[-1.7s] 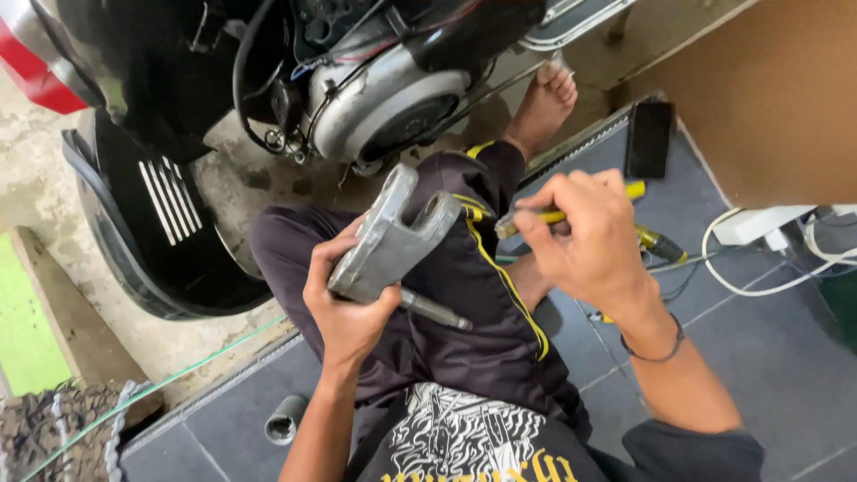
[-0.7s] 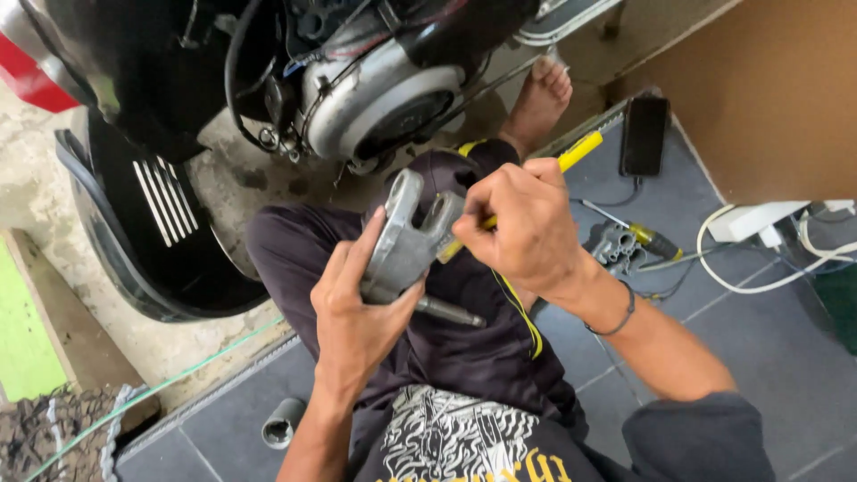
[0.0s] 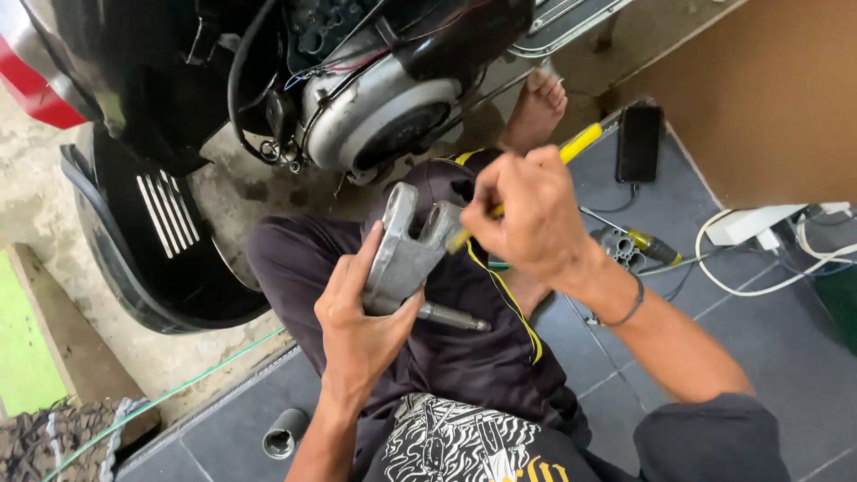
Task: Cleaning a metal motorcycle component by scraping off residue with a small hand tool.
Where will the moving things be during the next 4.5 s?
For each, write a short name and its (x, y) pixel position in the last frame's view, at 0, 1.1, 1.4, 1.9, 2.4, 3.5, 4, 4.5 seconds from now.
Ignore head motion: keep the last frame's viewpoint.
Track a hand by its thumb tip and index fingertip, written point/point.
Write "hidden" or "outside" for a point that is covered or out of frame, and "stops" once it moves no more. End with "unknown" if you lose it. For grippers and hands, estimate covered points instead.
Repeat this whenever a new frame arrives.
yellow-handled wire brush: (521, 191) (519, 163) (500, 200) (524, 168) (520, 182) (493, 212) (510, 190) (512, 193)
left hand: (419, 279)/(382, 221) (419, 280)/(380, 226) (418, 273)/(379, 218) (417, 277)/(377, 225) (416, 275)/(374, 224) (413, 283)/(373, 233) stops
right hand: (474, 191)/(484, 203) (473, 168)/(475, 179) (444, 206)/(455, 223) (471, 174)/(482, 188) (463, 187)/(472, 205) (435, 218)/(449, 235) (460, 191)/(475, 210) (457, 195)/(466, 216)

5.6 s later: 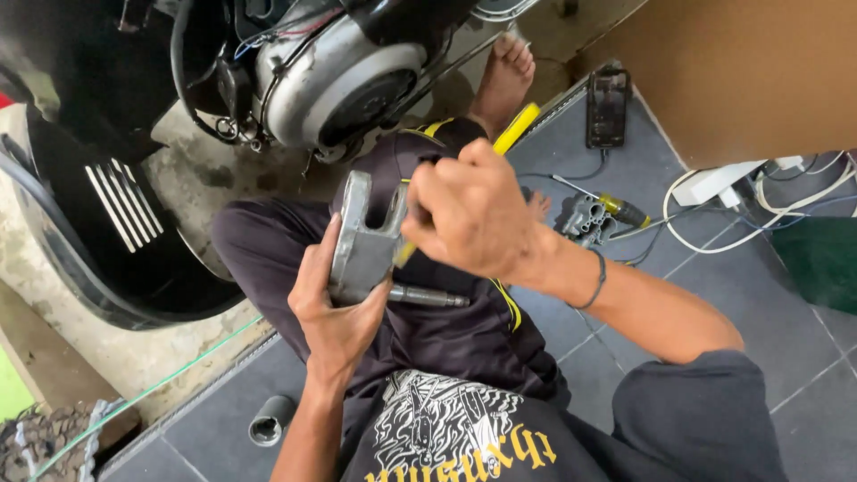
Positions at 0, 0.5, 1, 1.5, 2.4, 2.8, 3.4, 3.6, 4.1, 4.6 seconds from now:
yellow-handled wire brush: (466, 185) (470, 167) (479, 160) (465, 192) (466, 191) (460, 183) (477, 157) (471, 155) (472, 173) (518, 110)
right hand: (405, 191)/(426, 212) (415, 172)/(433, 192) (428, 163)/(439, 184) (396, 203)/(418, 214) (411, 195)/(426, 218) (402, 196)/(420, 210) (423, 161)/(436, 179) (416, 163)/(434, 179) (416, 181)/(431, 199) (485, 102)/(494, 89)

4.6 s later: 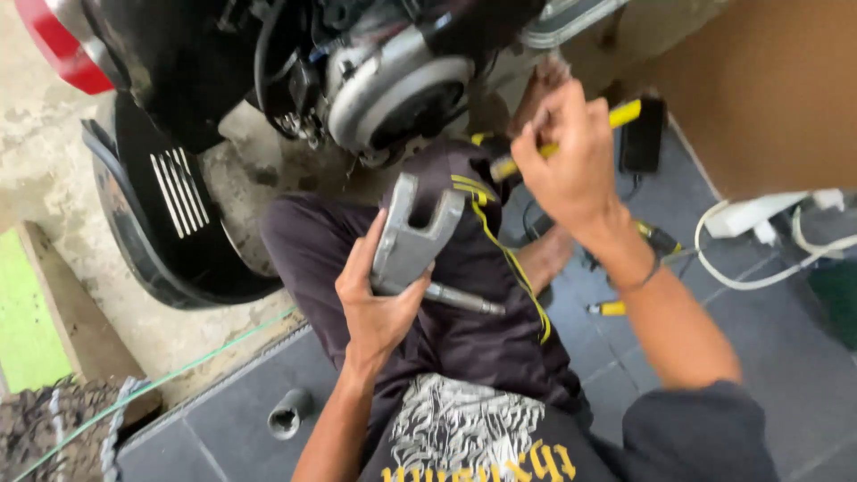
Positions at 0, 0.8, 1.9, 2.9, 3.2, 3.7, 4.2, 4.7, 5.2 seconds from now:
grey metal forked arm with axle shaft: (408, 252) (401, 239) (424, 245) (468, 174) (471, 170) (482, 217) (462, 258) (452, 272) (461, 266)
yellow-handled wire brush: (560, 142) hidden hidden (574, 152) (589, 129) (566, 159) (531, 159) (491, 199) (504, 150)
left hand: (425, 270)/(385, 214) (452, 261)/(370, 186) (352, 246)/(419, 206) (420, 165)/(460, 145) (436, 154)/(470, 140) (451, 191)/(493, 181) (432, 234)/(469, 208) (431, 243)/(468, 221) (432, 237)/(475, 224)
right hand: (529, 132)/(540, 121) (541, 256)/(539, 247) outside (567, 174)/(548, 137) (550, 159)/(544, 129) (505, 169)/(530, 171) (469, 170)/(476, 187) (430, 224)/(457, 244) (449, 168)/(470, 189)

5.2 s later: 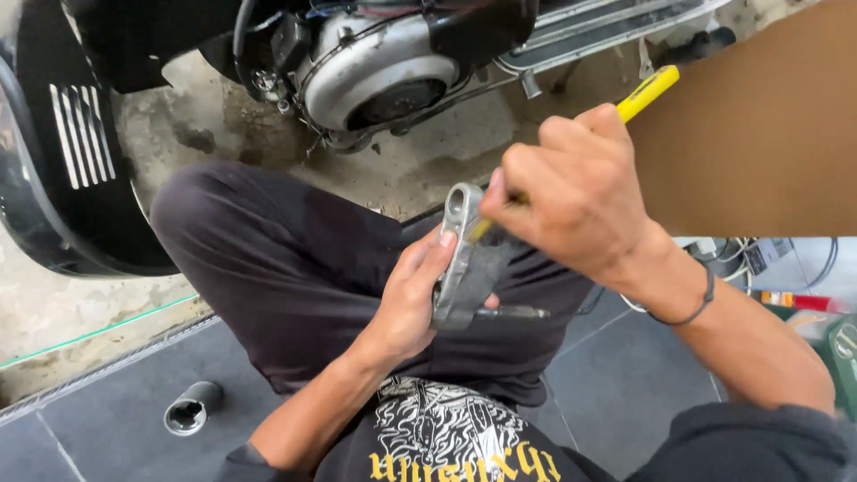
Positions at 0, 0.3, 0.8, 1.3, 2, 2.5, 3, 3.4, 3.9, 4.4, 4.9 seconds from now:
grey metal forked arm with axle shaft: (471, 270) (453, 260) (456, 244) (459, 194) (429, 177) (426, 175) (426, 172) (427, 187) (428, 192) (424, 203) (427, 202)
yellow-handled wire brush: (569, 157) (528, 214) (529, 227) (580, 203) (500, 185) (501, 209) (500, 225) (536, 187) (514, 198) stops
left hand: (448, 234)/(489, 228) (444, 234)/(471, 246) (441, 225)/(475, 211) (453, 144)/(473, 158) (404, 134)/(426, 161) (399, 133)/(425, 161) (395, 128)/(428, 157) (402, 147)/(429, 171) (401, 151)/(436, 169) (407, 157)/(432, 182) (413, 156)/(433, 182)
right hand: (494, 162)/(520, 190) (458, 229)/(487, 250) (468, 226)/(487, 249) (528, 197)/(542, 184) (442, 178)/(461, 190) (443, 200)/(460, 212) (442, 218)/(457, 229) (469, 166)/(486, 181) (461, 182)/(474, 194) (453, 193)/(463, 192) (456, 186)/(469, 192)

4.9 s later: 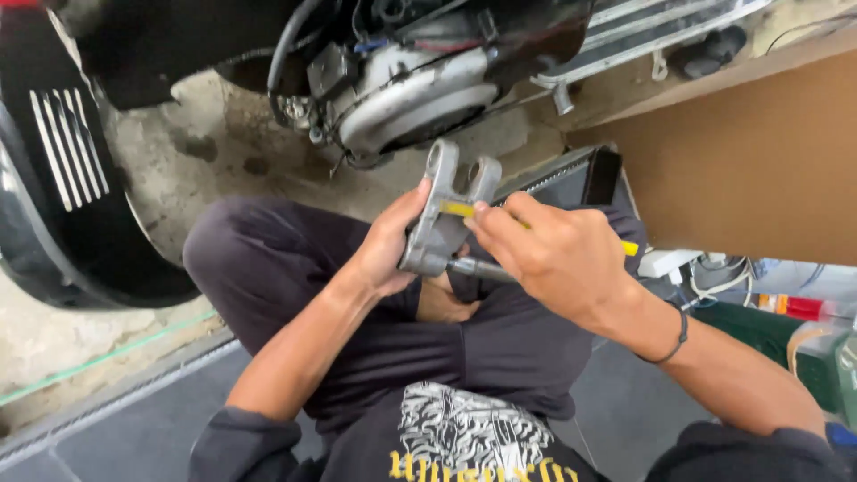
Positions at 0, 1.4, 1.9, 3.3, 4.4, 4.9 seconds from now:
grey metal forked arm with axle shaft: (442, 221) (447, 219) (442, 230) (462, 251) (461, 245) (448, 245)
yellow-handled wire brush: (536, 226) (514, 275) (647, 163) (538, 291) (542, 286) (539, 274)
left hand: (430, 174)/(447, 199) (439, 177)/(453, 193) (413, 195)/(447, 203) (457, 212)/(462, 220) (456, 201)/(460, 226) (443, 201)/(451, 225)
right hand: (480, 213)/(493, 218) (463, 270)/(466, 266) (624, 153)/(642, 131) (492, 278)/(493, 268) (498, 272)/(494, 262) (492, 259)/(497, 258)

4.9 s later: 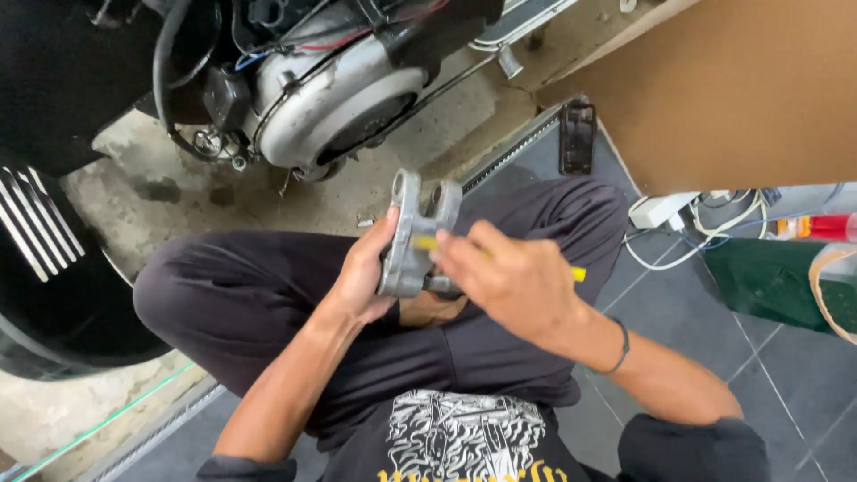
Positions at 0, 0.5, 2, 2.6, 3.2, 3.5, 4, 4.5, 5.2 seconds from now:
grey metal forked arm with axle shaft: (414, 244) (414, 242) (406, 261) (405, 234) (399, 239) (401, 236) (401, 228) (402, 225) (408, 223)
yellow-handled wire brush: (498, 258) (499, 253) (490, 288) (481, 280) (504, 238) (491, 270) (486, 269) (481, 267) (491, 268)
left hand: (394, 200)/(415, 220) (395, 201)/(417, 225) (379, 195)/(399, 220) (378, 189)/(391, 222) (369, 199)/(395, 232) (370, 188)/(394, 225) (364, 182)/(392, 215) (367, 178)/(396, 211) (374, 176)/(405, 207)
right hand: (444, 255)/(452, 251) (444, 245)/(445, 233) (443, 241)/(453, 236) (430, 277)/(426, 260) (444, 232)/(453, 224) (433, 269)/(437, 257) (428, 266)/(431, 253) (421, 269)/(429, 255) (434, 262)/(436, 250)

